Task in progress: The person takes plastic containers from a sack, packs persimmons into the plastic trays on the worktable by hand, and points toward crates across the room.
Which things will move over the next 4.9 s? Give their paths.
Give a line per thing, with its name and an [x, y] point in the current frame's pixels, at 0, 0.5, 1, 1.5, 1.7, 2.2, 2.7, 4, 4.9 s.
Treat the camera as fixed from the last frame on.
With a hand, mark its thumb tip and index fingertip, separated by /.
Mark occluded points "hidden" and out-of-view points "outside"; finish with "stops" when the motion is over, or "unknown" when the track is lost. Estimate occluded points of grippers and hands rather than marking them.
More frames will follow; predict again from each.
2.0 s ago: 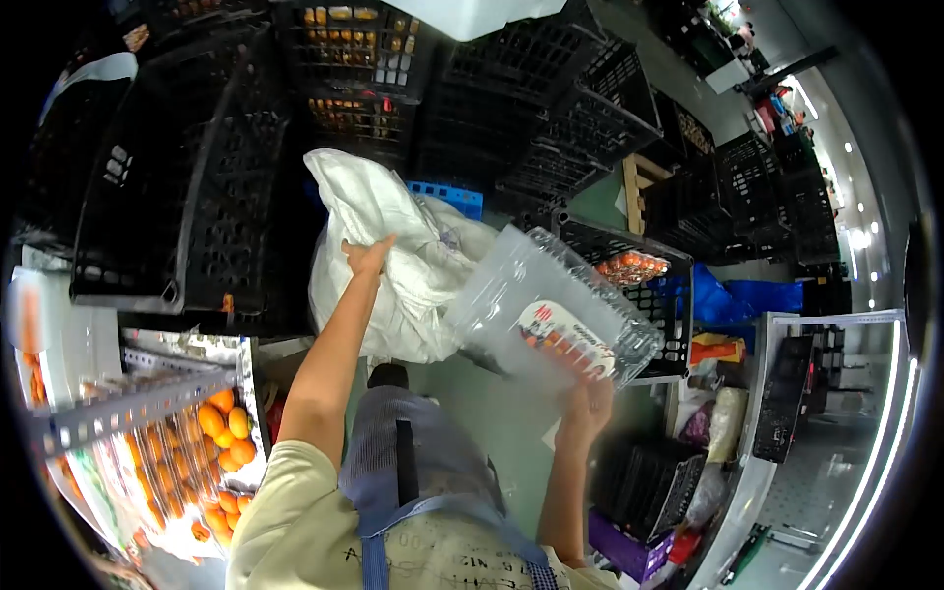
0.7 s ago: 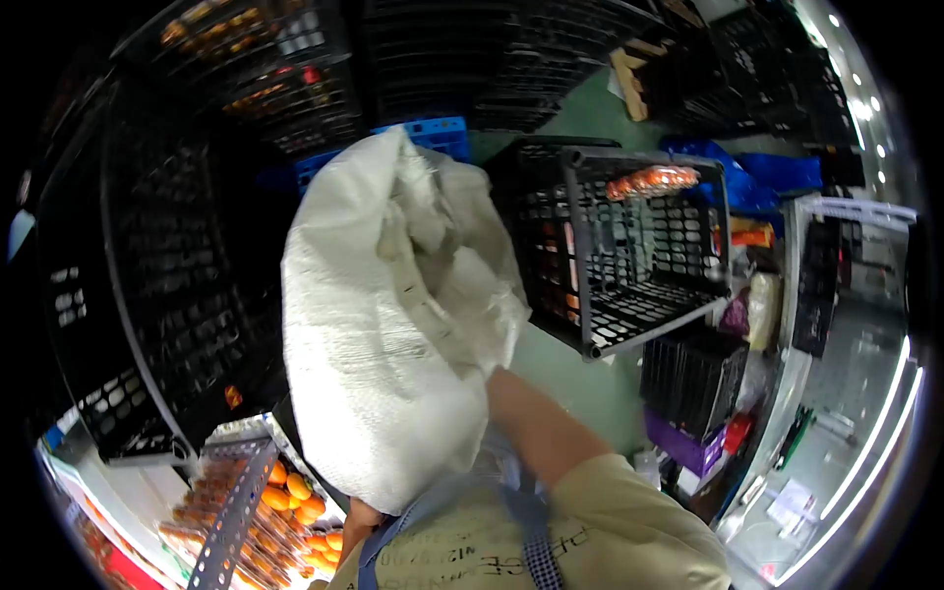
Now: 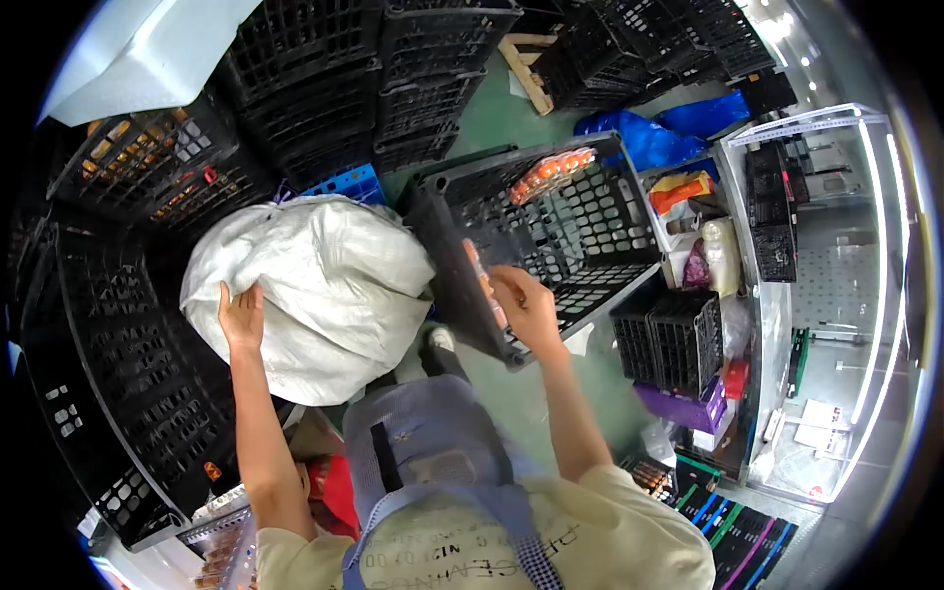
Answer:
labelled clear clamshell of persimmons: [552, 173] [556, 176] [553, 205] [521, 475] [452, 572] outside outside outside outside
left hand: [224, 283]/[243, 277] [334, 410]/[334, 407] [399, 468]/[394, 464] [463, 571]/[445, 541] outside/[439, 588] outside outside outside outside
right hand: [501, 286]/[496, 271] [558, 187]/[562, 160] [573, 221]/[579, 202] [595, 501]/[607, 516] [511, 588]/outside outside outside outside outside

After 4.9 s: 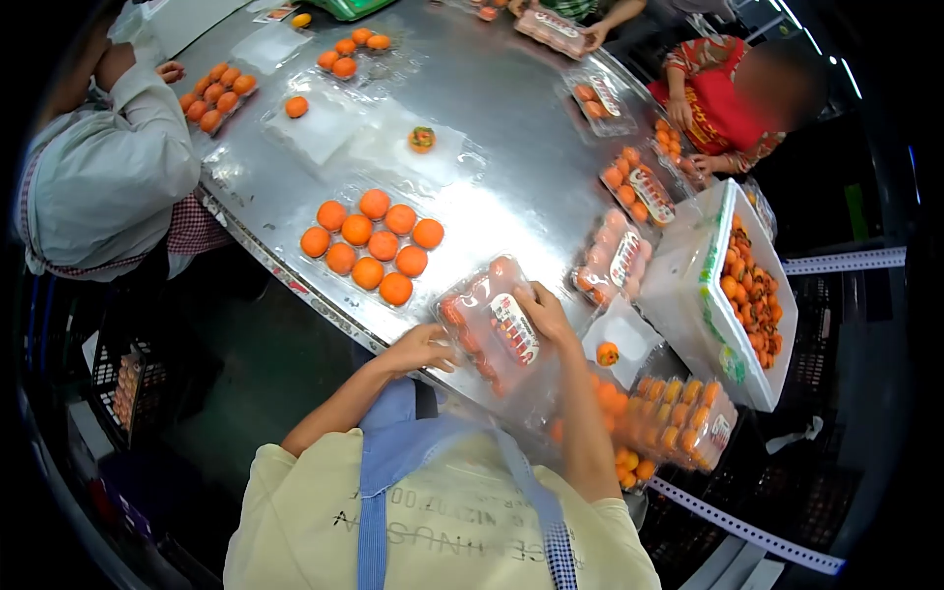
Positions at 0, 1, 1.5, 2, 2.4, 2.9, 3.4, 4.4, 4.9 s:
labelled clear clamshell of persimmons: [496, 324] [502, 315] [503, 317] [505, 319] [503, 316] [519, 313] [522, 322] [509, 323] [512, 331]
left hand: [455, 346]/[461, 338] [426, 325]/[429, 316] [435, 332]/[433, 324] [435, 336]/[429, 324] [435, 331]/[430, 330] [445, 340]/[432, 317] [530, 349]/[531, 344] [537, 364]/[531, 365] [541, 365]/[535, 368]
right hand: [517, 291]/[522, 289] [432, 326]/[434, 311] [435, 335]/[435, 318] [433, 340]/[430, 325] [466, 320]/[465, 309] [489, 320]/[486, 302] [561, 350]/[571, 334] [528, 384]/[552, 361] [517, 393]/[521, 382]

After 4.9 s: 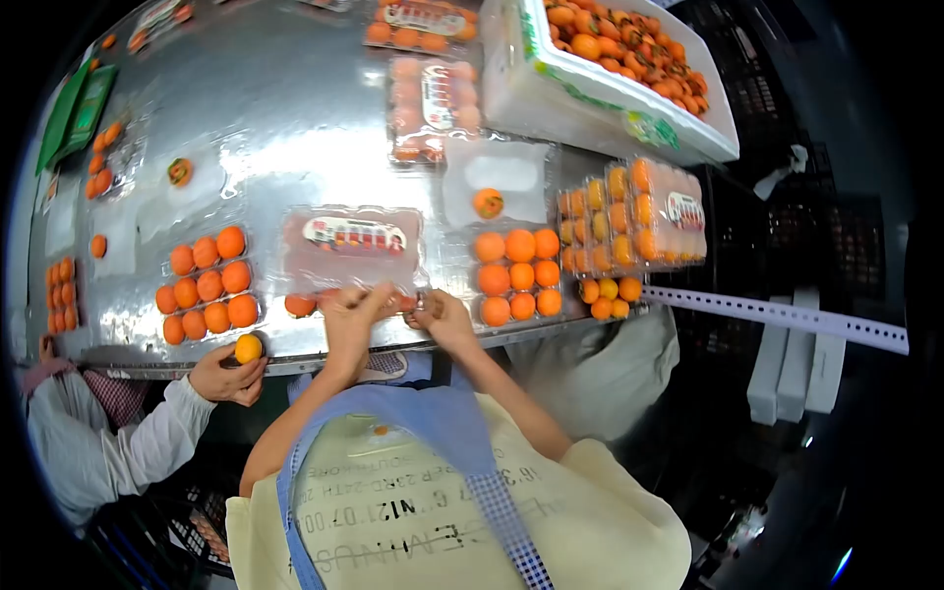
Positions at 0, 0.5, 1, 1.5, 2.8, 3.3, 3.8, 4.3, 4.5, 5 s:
labelled clear clamshell of persimmons: [352, 265] [322, 267] [334, 266] [345, 268] [346, 268] [330, 271] [331, 267] [340, 265] [339, 271] [348, 269]
small yellow persimmon: [248, 350] [360, 336] [503, 314] [622, 292] [651, 292] hidden hidden hidden hidden hidden
left hand: [386, 286]/[388, 289] [339, 113]/[341, 131] [311, 149]/[312, 153] [320, 175]/[315, 162] [312, 173]/[311, 170] [275, 158]/[298, 154] [289, 197]/[294, 179] [284, 184]/[269, 167] [271, 190]/[249, 170] [324, 197]/[318, 181]
right hand: [418, 311]/[416, 295] [338, 324]/[334, 306] [245, 358]/[233, 353] [611, 285]/[635, 283] [647, 307]/[649, 298] [324, 197]/[338, 170] [361, 170]/[376, 151] [365, 174]/[379, 149] [353, 180]/[366, 152] [672, 205]/[687, 196]

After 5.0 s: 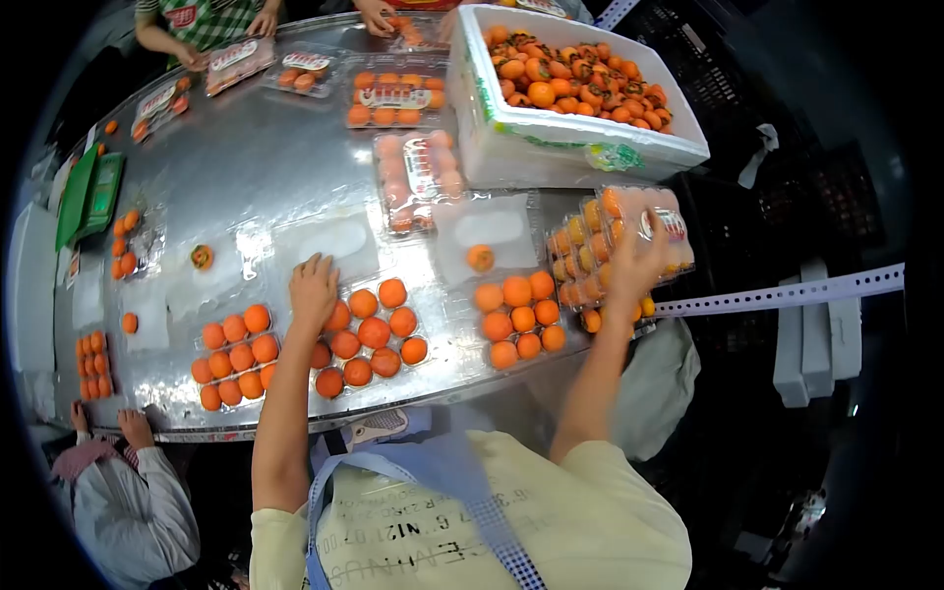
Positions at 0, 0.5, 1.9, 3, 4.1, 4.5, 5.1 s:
labelled clear clamshell of persimmons: [364, 333] [360, 336] [360, 336] [360, 336] [355, 335] [354, 336] [345, 336]
left hand: [334, 272]/[327, 259] [341, 273]/[338, 272] [336, 272]/[324, 253] [303, 246]/[284, 213] [311, 412]/[309, 404] [312, 401]/[315, 398] [303, 417]/[302, 405]
right hand: [636, 225]/[649, 212] [534, 243]/[503, 223] [388, 219]/[378, 206] [387, 223]/[379, 213] [424, 338]/[425, 326] [422, 349]/[424, 333] [372, 382]/[377, 354]

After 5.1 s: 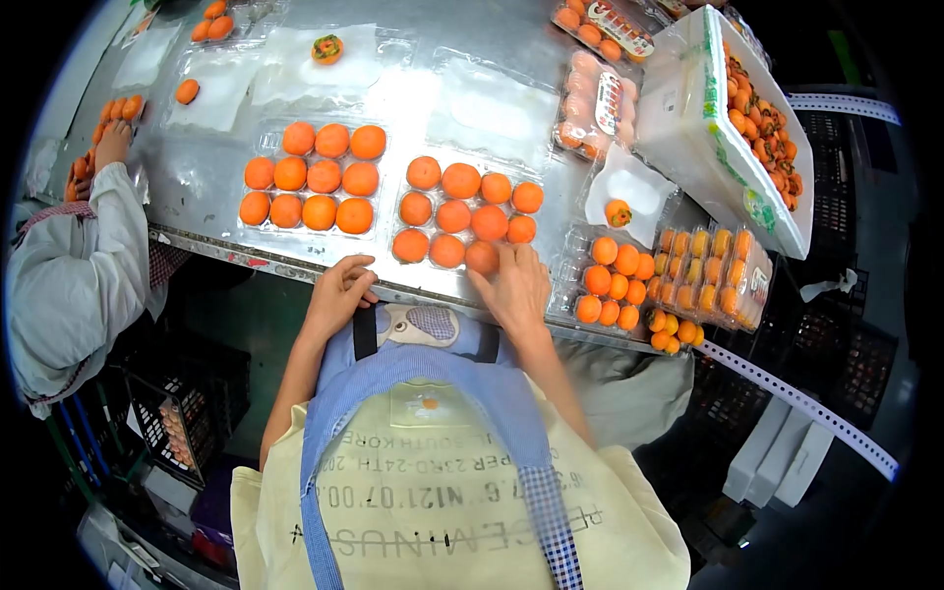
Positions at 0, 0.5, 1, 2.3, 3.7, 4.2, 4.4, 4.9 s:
orange persimmon: [481, 258] [565, 229] hidden hidden hidden hidden hidden hidden
large orange persimmon with green calyx: [460, 180] [460, 180] [460, 180] [459, 177] [421, 214] [424, 227] [422, 223] [413, 224]
left hand: [372, 277]/[373, 263] [370, 273]/[371, 258] [368, 268]/[368, 254] [373, 267]/[374, 260] [417, 237]/[413, 182] [418, 257]/[414, 194] [422, 257]/[411, 191] [411, 260]/[407, 189]
right hand: [477, 274]/[499, 249] [558, 240]/[577, 223] [679, 137]/[696, 122] [460, 193]/[465, 165] [434, 241]/[450, 176] [441, 238]/[442, 196] [429, 237]/[430, 196] [420, 250]/[424, 193]

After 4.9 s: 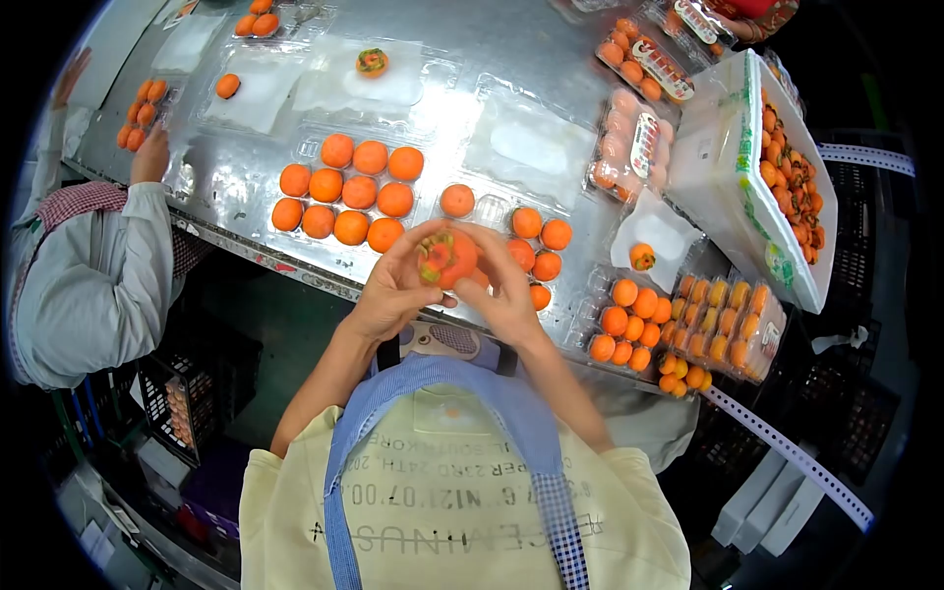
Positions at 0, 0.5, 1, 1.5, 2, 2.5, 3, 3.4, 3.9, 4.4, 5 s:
large orange persimmon with green calyx: [445, 258] [464, 264] [481, 299] [518, 335] [674, 261] [793, 191] hidden hidden hidden hidden hidden
orange persimmon: [457, 201] [457, 201] [457, 201] [457, 201] [457, 201] [457, 201] [457, 201] [457, 201] [457, 201] [456, 199] [436, 231]
left hand: [440, 295]/[443, 223] [455, 288]/[455, 229] [477, 310]/[473, 272] [528, 348]/[508, 285] [525, 324]/[521, 290] [463, 307]/[463, 288] [404, 262]/[405, 250] [388, 246]/[393, 237] [390, 230]/[397, 223] [378, 231]/[384, 222] [419, 244]/[424, 201]
right hand: [450, 285]/[459, 230] [454, 296]/[473, 245] [481, 335]/[489, 282] [525, 370]/[532, 319] [673, 289]/[687, 250] [785, 178]/[809, 185] [682, 289]/[685, 280] [516, 282]/[527, 279] [532, 230]/[550, 209] [456, 214]/[465, 185] [426, 256]/[442, 204]

